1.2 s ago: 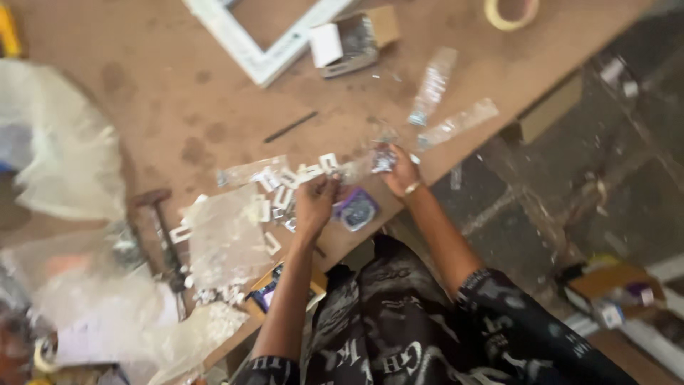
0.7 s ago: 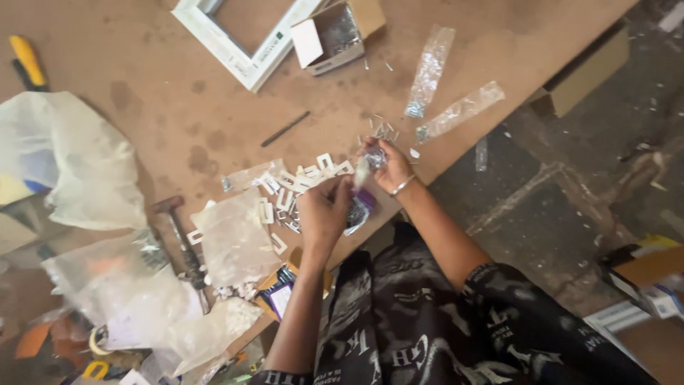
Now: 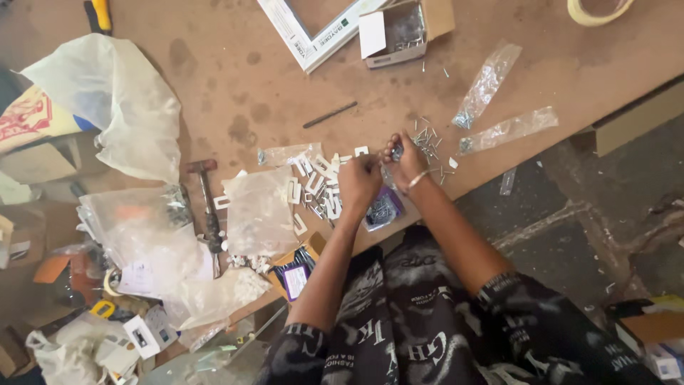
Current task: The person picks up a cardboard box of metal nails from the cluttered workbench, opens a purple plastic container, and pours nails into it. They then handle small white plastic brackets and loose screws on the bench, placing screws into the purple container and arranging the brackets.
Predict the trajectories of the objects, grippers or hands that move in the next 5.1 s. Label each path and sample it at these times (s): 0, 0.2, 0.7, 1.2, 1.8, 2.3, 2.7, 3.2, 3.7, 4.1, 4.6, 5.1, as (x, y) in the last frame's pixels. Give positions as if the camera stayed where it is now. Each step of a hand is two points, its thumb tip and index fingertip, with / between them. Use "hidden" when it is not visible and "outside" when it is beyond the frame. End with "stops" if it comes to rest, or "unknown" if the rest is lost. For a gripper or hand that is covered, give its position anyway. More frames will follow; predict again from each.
small clear plastic bag of screws: (389, 163) (393, 171) (409, 178) (421, 181) (432, 155) (429, 155) (433, 147) (424, 147) (422, 152) (425, 151) (432, 145) (481, 121)
left hand: (382, 155)/(383, 150) (382, 159)/(378, 152) (398, 168)/(407, 164) (401, 141)/(411, 143) (401, 148)/(395, 137) (390, 159)/(384, 147) (389, 158)/(384, 147) (388, 160)/(385, 149) (387, 160)/(384, 149) (387, 160)/(384, 149) (385, 160)/(383, 149) (380, 146)/(377, 131)
right hand: (401, 114)/(391, 128) (408, 135)/(406, 132) (409, 186)/(411, 157) (429, 193)/(420, 180) (450, 164)/(455, 149) (444, 145)/(454, 135) (449, 142)/(453, 131) (447, 142)/(448, 132) (446, 142)/(444, 133) (441, 141)/(440, 132) (457, 129)/(459, 118) (531, 106)/(534, 97)

